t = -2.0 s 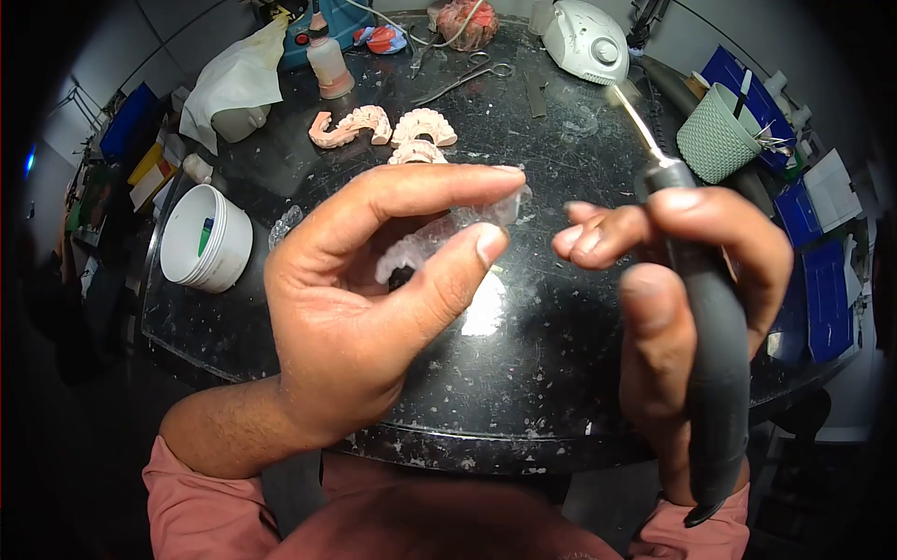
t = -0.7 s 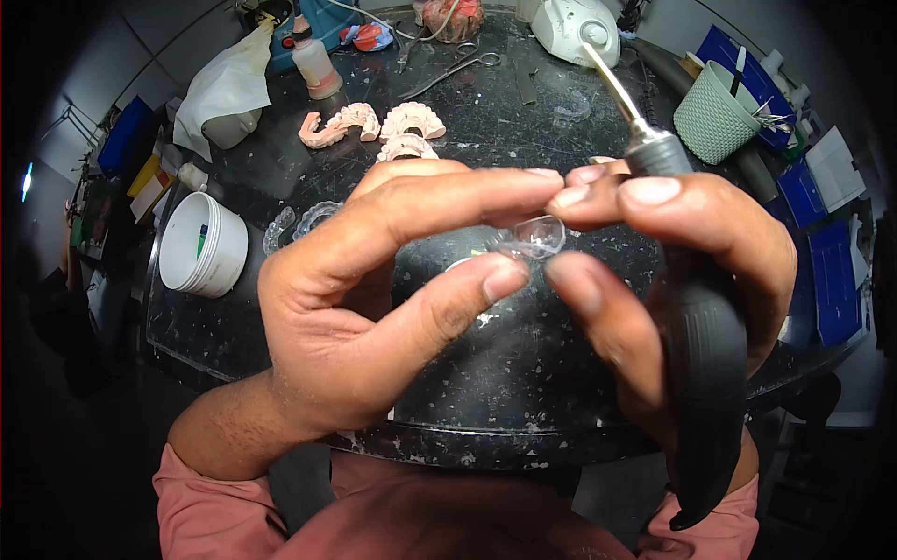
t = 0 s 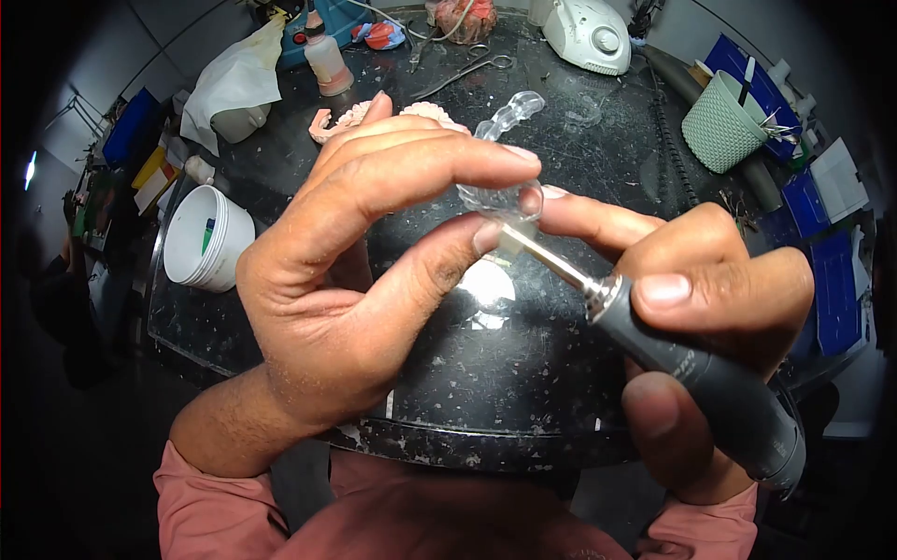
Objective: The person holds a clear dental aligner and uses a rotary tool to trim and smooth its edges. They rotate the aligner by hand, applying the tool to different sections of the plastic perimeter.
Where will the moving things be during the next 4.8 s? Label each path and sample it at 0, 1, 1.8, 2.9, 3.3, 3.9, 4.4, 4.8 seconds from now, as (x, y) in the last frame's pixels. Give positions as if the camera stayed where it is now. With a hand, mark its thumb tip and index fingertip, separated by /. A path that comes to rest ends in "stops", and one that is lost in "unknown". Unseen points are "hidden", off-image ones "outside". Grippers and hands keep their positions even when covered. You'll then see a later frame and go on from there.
clear dental aligner: (499, 171) (491, 161) (497, 170) (514, 195) (525, 195) (532, 234) (550, 217) (535, 232)
dark gray rotary handpiece: (680, 367) (689, 345) (686, 361) (654, 379) (658, 381) (671, 299) (710, 275) (699, 282)
left hand: (466, 242)/(490, 180) (468, 236)/(485, 173) (474, 243)/(478, 161) (494, 262)/(483, 168) (493, 255)/(466, 166) (476, 213)/(481, 197) (471, 203)/(517, 155) (491, 222)/(503, 189)
right hand: (658, 452)/(691, 261) (629, 415)/(671, 269) (602, 417)/(655, 281) (561, 407)/(624, 295) (569, 388)/(636, 285) (561, 267)/(619, 218) (592, 243)/(649, 168) (579, 260)/(624, 170)

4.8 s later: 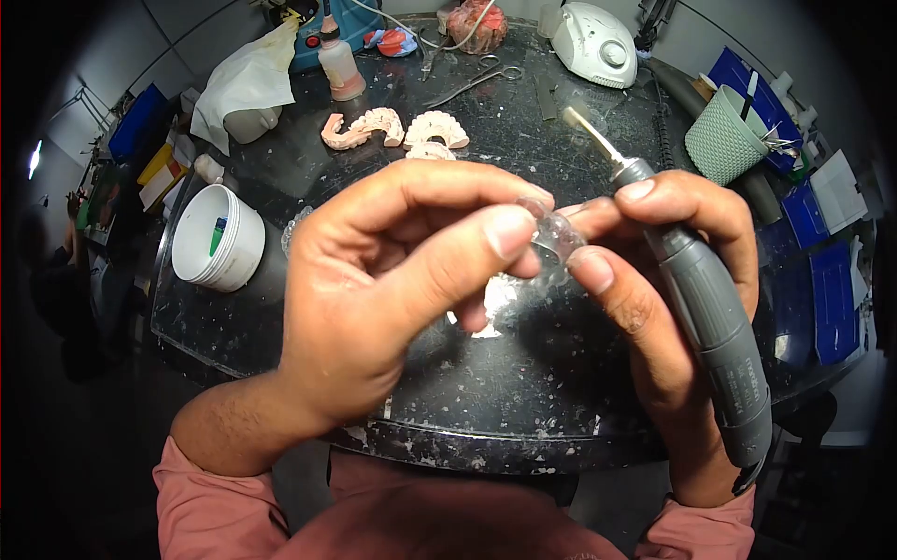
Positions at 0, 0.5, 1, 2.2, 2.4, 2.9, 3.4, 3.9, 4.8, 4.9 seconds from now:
clear dental aligner: (552, 244) (562, 226) (542, 265) (540, 247) (544, 245) (562, 249) (528, 214) (535, 200) (537, 187) (538, 185)
dark gray rotary handpiece: (701, 291) (717, 286) (711, 267) (713, 234) (716, 232) (725, 254) (645, 332) (652, 337) (677, 345) (673, 354)
left hand: (513, 233)/(521, 202) (473, 178)/(554, 237) (517, 220)/(548, 270) (470, 202)/(552, 265) (476, 223)/(557, 274) (514, 260)/(559, 273) (484, 200)/(562, 179) (517, 239)/(552, 183) (499, 245)/(526, 154) (494, 241)/(524, 156)
right hand: (591, 270)/(635, 188) (624, 245)/(653, 174) (612, 244)/(632, 175) (663, 216)/(658, 135) (654, 215)/(656, 141) (657, 247)/(676, 132) (589, 335)/(658, 240) (567, 356)/(653, 248) (604, 381)/(700, 252) (594, 394)/(682, 265)

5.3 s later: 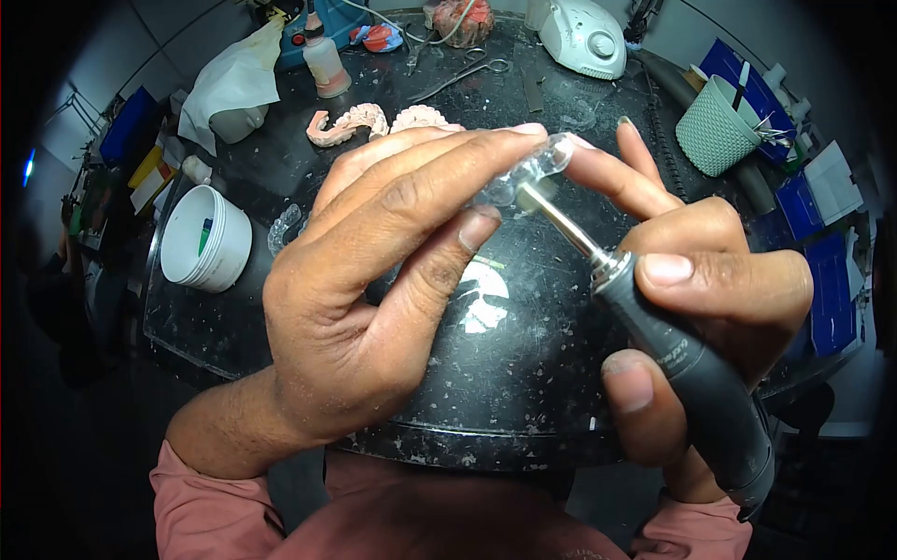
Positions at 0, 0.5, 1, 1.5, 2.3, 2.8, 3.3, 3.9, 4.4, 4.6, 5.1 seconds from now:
clear dental aligner: (521, 171) (533, 181) (522, 209) (521, 211) (483, 200) (468, 215) (465, 217) (473, 200) (528, 210) (488, 188) (489, 164)
dark gray rotary handpiece: (676, 357) (693, 363) (647, 363) (627, 371) (671, 366) (606, 376) (577, 383) (699, 294) (696, 280) (687, 305) (598, 384)
left hand: (468, 235)/(506, 153) (476, 243)/(520, 145) (475, 239)/(527, 176) (485, 245)/(516, 175) (487, 268)/(484, 171) (461, 231)/(429, 202) (461, 239)/(414, 213) (458, 233)/(437, 155) (491, 291)/(496, 188) (469, 272)/(455, 183) (474, 274)/(451, 196)
right hand: (618, 392)/(702, 255) (645, 416)/(718, 268) (591, 373)/(667, 267) (540, 387)/(624, 282) (582, 370)/(674, 269) (539, 389)/(610, 283) (495, 401)/(549, 295) (635, 248)/(658, 144) (590, 256)/(649, 134) (665, 363)/(676, 182) (497, 416)/(603, 301)

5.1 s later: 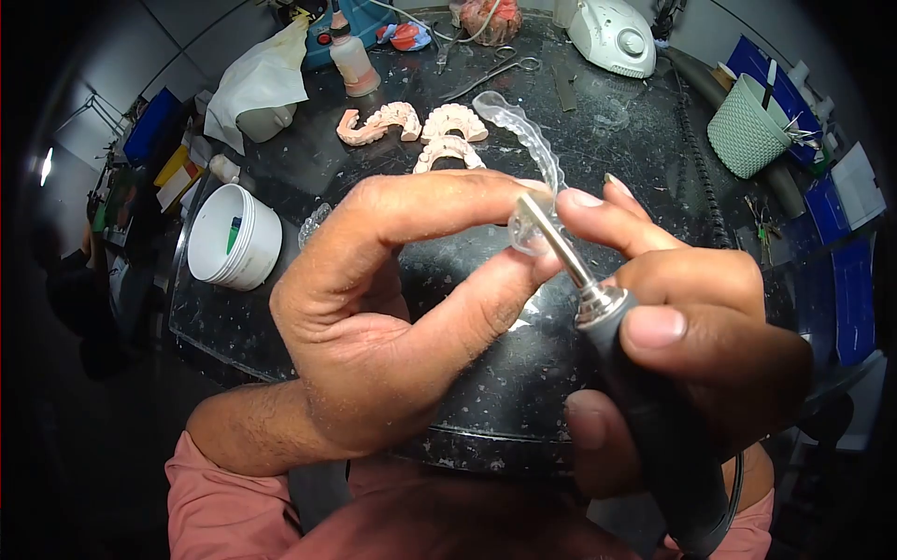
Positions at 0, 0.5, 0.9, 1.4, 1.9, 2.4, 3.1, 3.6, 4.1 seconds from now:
clear dental aligner: (535, 168) (576, 196) (561, 248) (552, 345) (548, 337) (546, 317) (541, 307) (538, 305) (590, 238)
dark gray rotary handpiece: (645, 399) (637, 411) (762, 403) (675, 442) (675, 436) (674, 427) (699, 414) (683, 407) (745, 289)
left hand: (518, 280)/(498, 201) (500, 250)/(506, 190) (489, 213)/(537, 184) (546, 284)/(557, 228) (528, 269)/(557, 216) (518, 250)/(542, 214) (517, 245)/(537, 217) (516, 246)/(538, 215) (554, 242)/(554, 184)
right hand: (541, 427)/(656, 317) (542, 426)/(641, 336) (783, 431)/(776, 381) (591, 471)/(707, 404) (575, 454)/(686, 375) (576, 464)/(682, 371) (631, 440)/(703, 357) (614, 441)/(683, 339) (641, 237)/(684, 148)

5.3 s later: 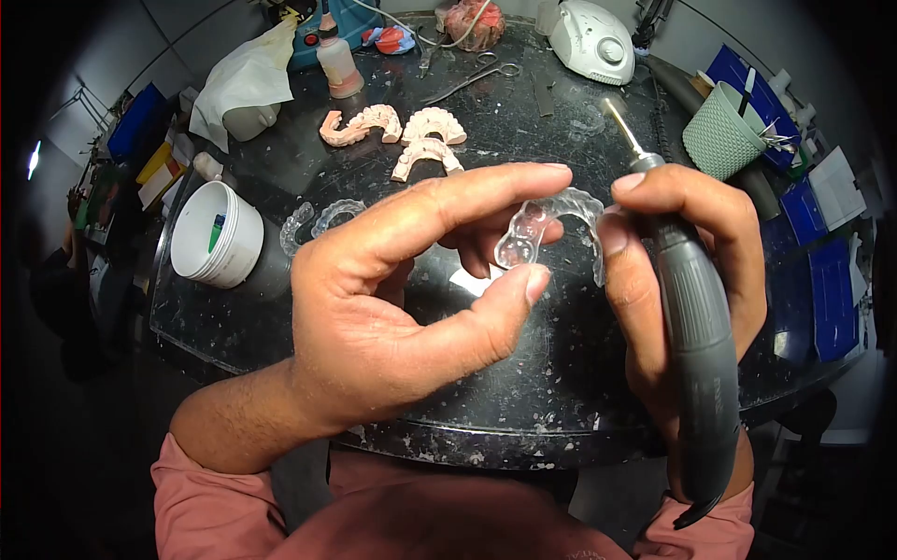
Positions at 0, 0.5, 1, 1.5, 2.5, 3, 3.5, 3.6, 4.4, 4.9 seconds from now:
clear dental aligner: (552, 217) (549, 220) (576, 235) (576, 232) (547, 181) (558, 188) (559, 184) (562, 174) (557, 176) (563, 155)
dark gray rotary handpiece: (692, 305) (685, 304) (716, 252) (722, 255) (661, 310) (683, 306) (696, 298) (688, 311) (662, 317) (653, 330)
left hand: (514, 288)/(529, 179) (515, 258)/(535, 166) (555, 321)/(552, 172) (530, 259)/(550, 172) (483, 209)/(520, 139) (525, 242)/(499, 118) (511, 224)/(474, 95) (508, 224)/(479, 97) (510, 231)/(516, 140) (508, 224)/(518, 127)
right hand: (618, 232)/(642, 186) (614, 257)/(648, 195) (645, 238)/(611, 173) (641, 228)/(608, 168) (580, 351)/(647, 227) (602, 342)/(665, 216) (637, 338)/(685, 208) (618, 364)/(682, 230) (574, 325)/(651, 225) (572, 329)/(642, 223)

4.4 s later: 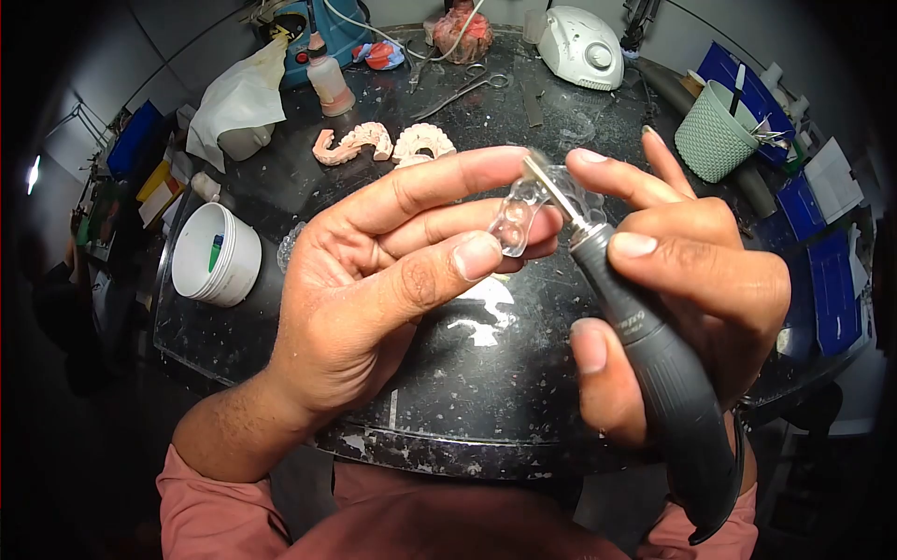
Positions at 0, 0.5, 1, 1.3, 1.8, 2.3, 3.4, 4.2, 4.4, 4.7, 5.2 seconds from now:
clear dental aligner: (535, 193) (540, 172) (540, 180) (539, 178) (539, 184) (541, 182) (518, 206) (520, 206) (520, 212) (521, 210) (525, 202)
dark gray rotary handpiece: (639, 333) (630, 347) (641, 338) (635, 355) (633, 344) (734, 280) (632, 333) (633, 348) (633, 356) (649, 340) (738, 282)
left hand: (485, 253)/(496, 158) (482, 247)/(497, 145) (483, 260)/(492, 147) (482, 259)/(491, 154) (495, 285)/(496, 158) (496, 287)/(507, 171) (464, 225)/(520, 201) (487, 253)/(528, 208) (490, 274)/(516, 207) (492, 271)/(515, 189) (483, 259)/(502, 179)
right hand: (554, 343)/(624, 243) (552, 346)/(613, 242) (556, 333)/(622, 239) (557, 351)/(621, 248) (552, 337)/(616, 243) (654, 217)/(669, 141) (555, 335)/(620, 240) (545, 337)/(621, 246) (543, 349)/(614, 260) (563, 336)/(645, 253) (665, 216)/(707, 135)

